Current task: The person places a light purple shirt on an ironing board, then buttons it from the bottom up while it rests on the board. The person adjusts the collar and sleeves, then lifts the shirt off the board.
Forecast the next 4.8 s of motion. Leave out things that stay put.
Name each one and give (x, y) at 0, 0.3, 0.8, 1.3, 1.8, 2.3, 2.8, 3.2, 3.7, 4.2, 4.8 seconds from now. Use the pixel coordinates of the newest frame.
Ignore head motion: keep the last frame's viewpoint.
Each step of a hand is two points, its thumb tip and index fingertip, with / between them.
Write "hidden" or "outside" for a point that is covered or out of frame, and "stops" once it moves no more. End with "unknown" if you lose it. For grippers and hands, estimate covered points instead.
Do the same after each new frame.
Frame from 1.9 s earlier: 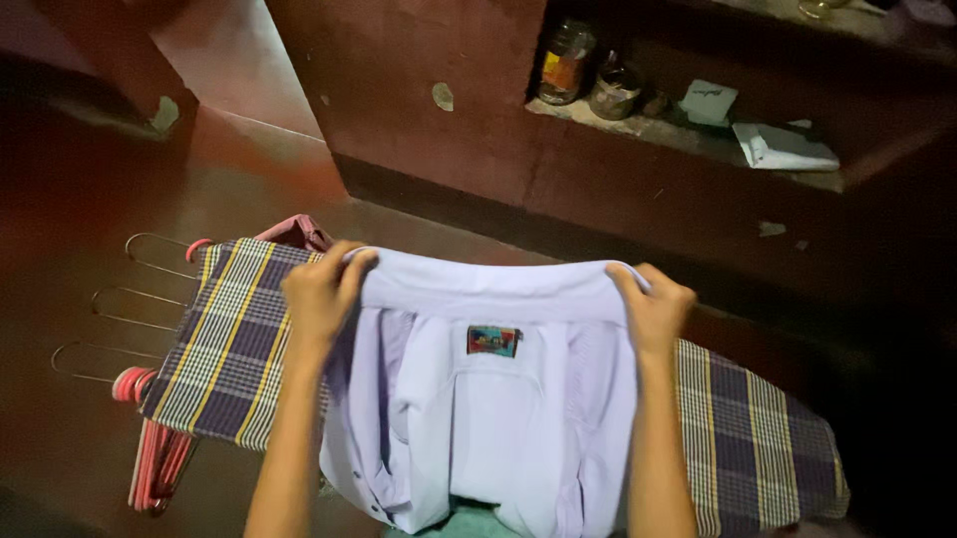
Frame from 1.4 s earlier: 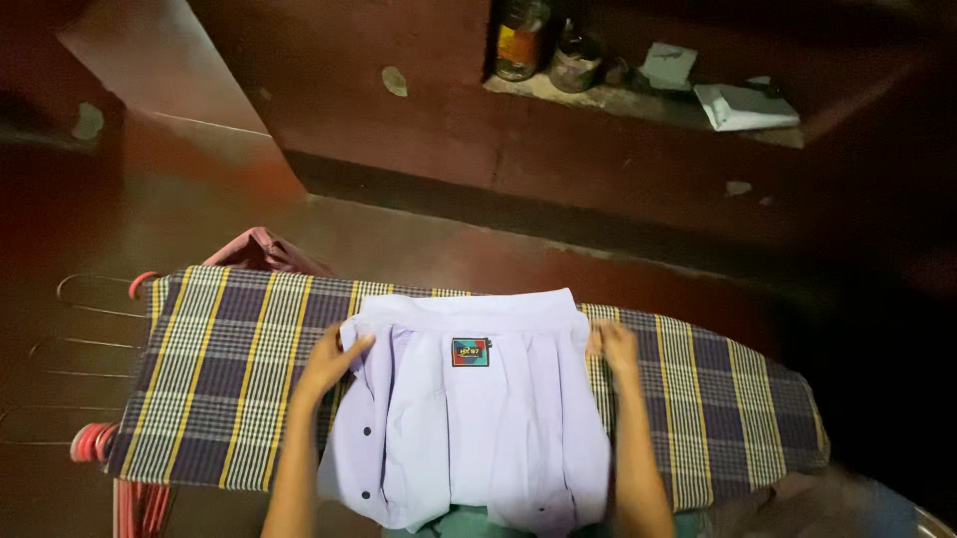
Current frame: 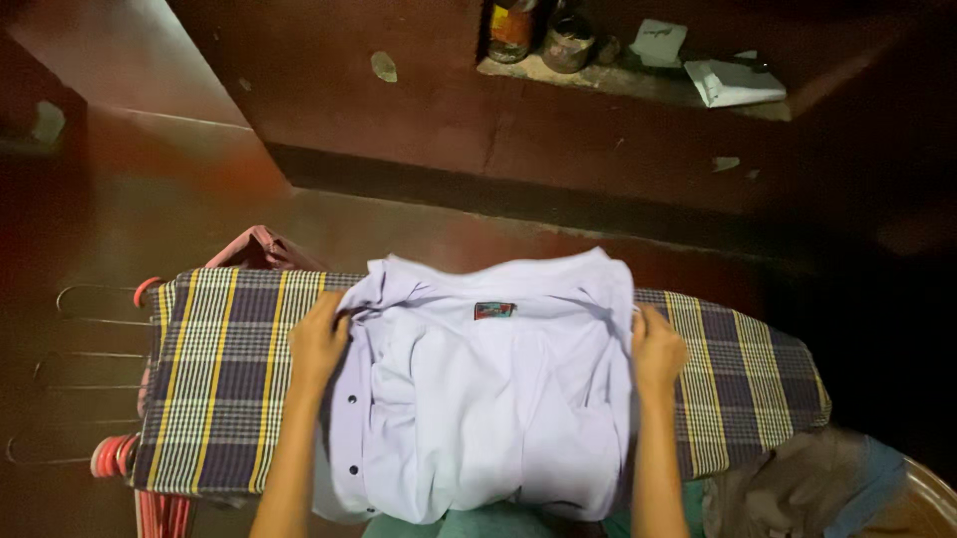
light purple button-up shirt: (481, 392) (482, 389) (491, 386) (499, 403) (485, 383) (487, 391) (485, 401) (474, 416) (481, 411) (484, 376) (484, 376)
left hand: (345, 312)/(343, 289) (385, 357)/(388, 347) (406, 379)/(396, 372) (384, 384)/(344, 385) (373, 336)/(354, 333) (409, 412)/(388, 379) (410, 490)/(400, 481) outside (431, 469)/(424, 458) (295, 472)/(257, 437) (178, 483)/(130, 462)
right hand: (639, 313)/(641, 307) (621, 329)/(617, 326) (585, 359)/(622, 342) (626, 371)/(689, 362) (588, 345)/(620, 312) (600, 378)/(609, 364) (605, 426)/(622, 416) (595, 469)/(620, 464) (535, 422)/(544, 394) (334, 479)/(325, 406) (206, 428)/(199, 407)

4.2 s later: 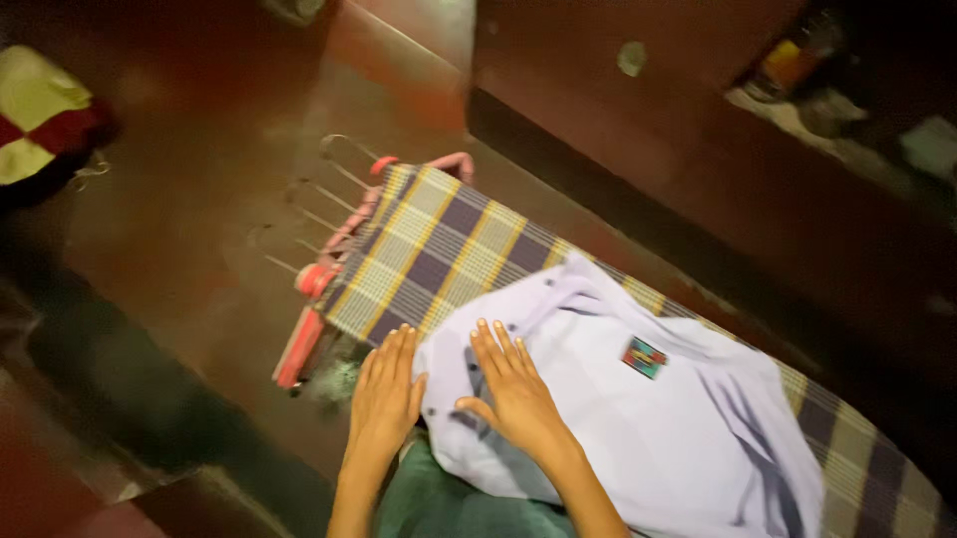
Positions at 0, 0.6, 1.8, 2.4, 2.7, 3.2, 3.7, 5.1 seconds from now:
light purple button-up shirt: (628, 411) (628, 411) (628, 411) (628, 411) (628, 411) (598, 357) (585, 339) (584, 344)
pale pink plastic hanger: hidden hidden (201, 288) (289, 324) (476, 354) (653, 339) (639, 298) (638, 284)
left hand: (423, 377)/(408, 332) (316, 333)/(291, 297) (187, 268)/(187, 257) (303, 252)/(308, 240) (480, 263)/(489, 253) (517, 288)/(495, 243) (502, 254)/(477, 226) (566, 247)/(541, 225)
right hand: (460, 402)/(477, 335) (355, 300)/(355, 279) (332, 249)/(321, 238) (394, 318)/(400, 283) (524, 365)/(538, 355) (694, 376)/(686, 380) (676, 311)/(668, 318) (702, 294)/(723, 281)

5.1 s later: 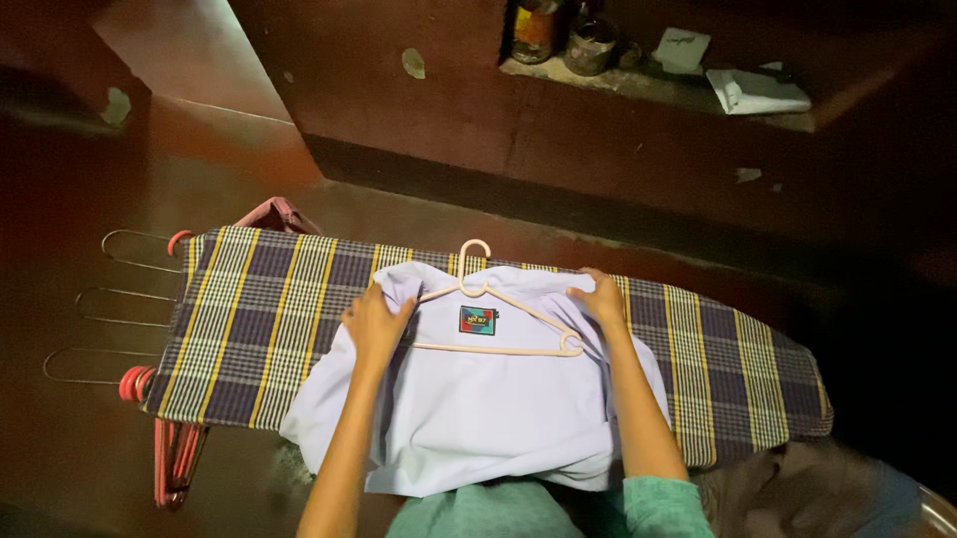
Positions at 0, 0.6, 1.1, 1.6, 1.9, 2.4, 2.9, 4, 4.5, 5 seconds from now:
pale pink plastic hanger: (477, 314) (477, 314) (485, 331) (494, 319) (499, 317) (492, 319) (487, 310) (502, 329) stops
left hand: (411, 301)/(380, 288) (369, 343)/(390, 313) (504, 398)/(507, 370) (550, 352)/(550, 347) (557, 345)/(555, 342) (550, 350)/(545, 344) (518, 337)/(524, 318) (532, 417)/(531, 414) (500, 409)/(496, 398) (388, 400)/(376, 396)
right hand: (570, 291)/(587, 270) (589, 343)/(598, 301) (638, 379)/(662, 369) (663, 378)/(674, 375) (662, 387)/(665, 375) (617, 443)/(625, 422) (513, 529)/(518, 456) (736, 437)/(751, 436) (669, 392)/(673, 379) (504, 346)/(515, 316)

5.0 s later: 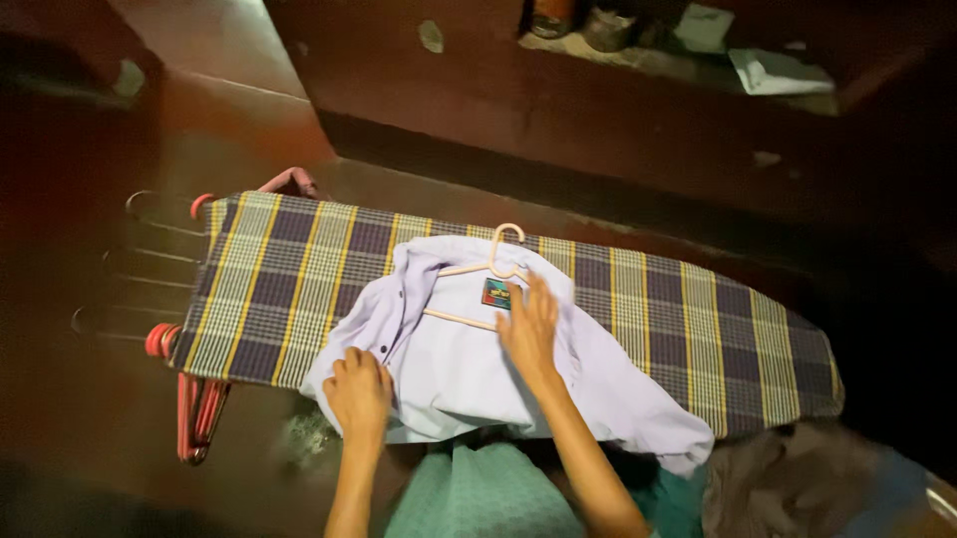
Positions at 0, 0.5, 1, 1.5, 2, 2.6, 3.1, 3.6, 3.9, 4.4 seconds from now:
light purple button-up shirt: (486, 351) (494, 368) (504, 363) (481, 375) (488, 372) (495, 373) (491, 371) (482, 371) stops
left hand: (383, 367)/(371, 362) (503, 408)/(494, 404) (370, 386)/(331, 359) (297, 373)/(274, 345) (450, 340)/(429, 327) (452, 286)/(444, 283) (467, 316)/(435, 285) (457, 320)/(445, 324) (457, 322)/(449, 317) (485, 379)/(465, 368)
right hand: (500, 317)/(512, 286) (472, 315)/(472, 307) (523, 319)/(534, 323) (515, 335)/(535, 337) (540, 317)/(543, 305) (522, 289)/(526, 285) (553, 280)/(563, 270) (554, 304)/(564, 286) (501, 348)/(510, 320) (527, 395)/(537, 377)

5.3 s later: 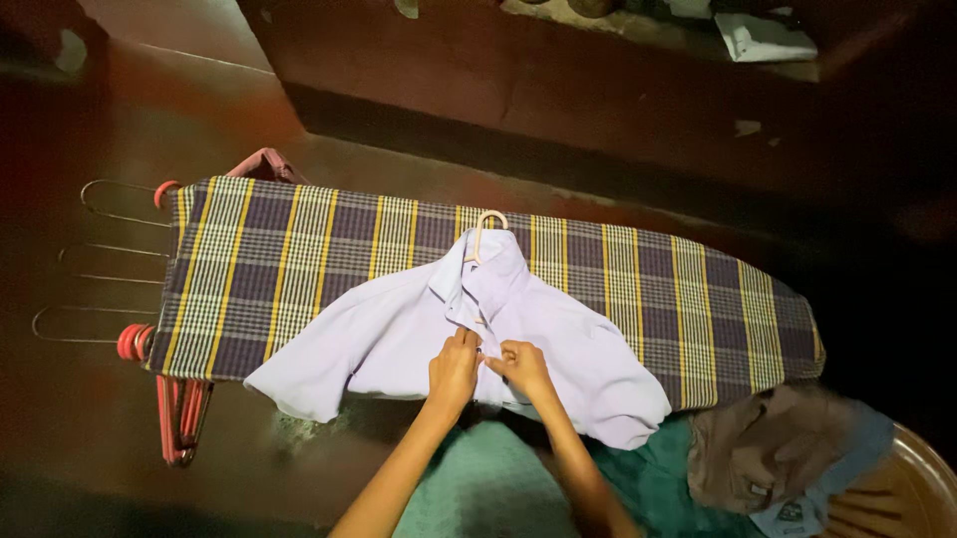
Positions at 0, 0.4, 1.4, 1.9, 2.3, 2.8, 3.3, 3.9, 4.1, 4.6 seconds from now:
left hand: (482, 357)/(476, 344) (477, 352)/(475, 353) (478, 356)/(479, 350) (477, 359)/(477, 352) (482, 361)/(480, 354) (483, 361)/(474, 352) (475, 360)/(468, 343) (470, 358)/(462, 341) (472, 359)/(461, 339) (462, 357)/(453, 336)
right hand: (487, 361)/(509, 365) (495, 360)/(505, 367) (493, 354)/(498, 365) (491, 350)/(495, 354) (490, 350)/(493, 352) (500, 360)/(496, 355) (484, 357)/(491, 350) (477, 359)/(485, 353) (482, 358)/(492, 348) (507, 345)/(509, 333)

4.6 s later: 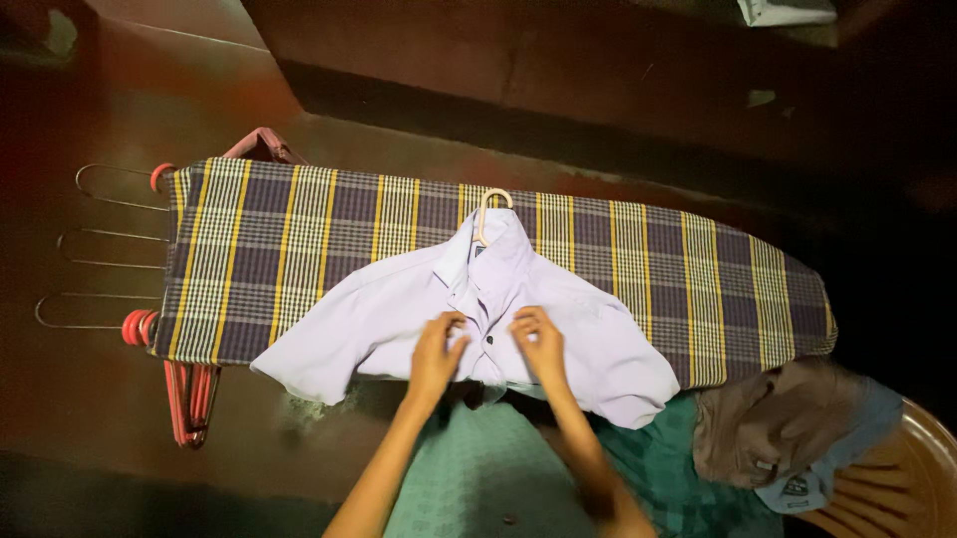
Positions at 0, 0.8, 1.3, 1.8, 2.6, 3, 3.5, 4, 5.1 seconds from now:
light purple button-up shirt: (478, 317) (483, 322) (502, 388) (550, 302) (490, 294) (498, 299) (490, 301) stops
pale pink plastic hanger: (481, 227) (491, 236) (515, 333) (651, 150) hidden hidden hidden hidden hidden
left hand: (469, 339)/(460, 318) (373, 300)/(358, 286) (377, 417)/(375, 395) (394, 199)/(383, 178) (443, 202)/(443, 191) (498, 273)/(503, 255) (503, 272)/(498, 273) (506, 277)/(504, 278) (504, 270)/(507, 268)
right hand: (514, 328)/(517, 316) (579, 303)/(586, 293) (645, 399)/(644, 377) (790, 249)/(804, 235) (617, 191)/(622, 180) (498, 286)/(519, 272) (516, 274)/(524, 274) (519, 276)/(525, 273) (515, 276)/(518, 269)

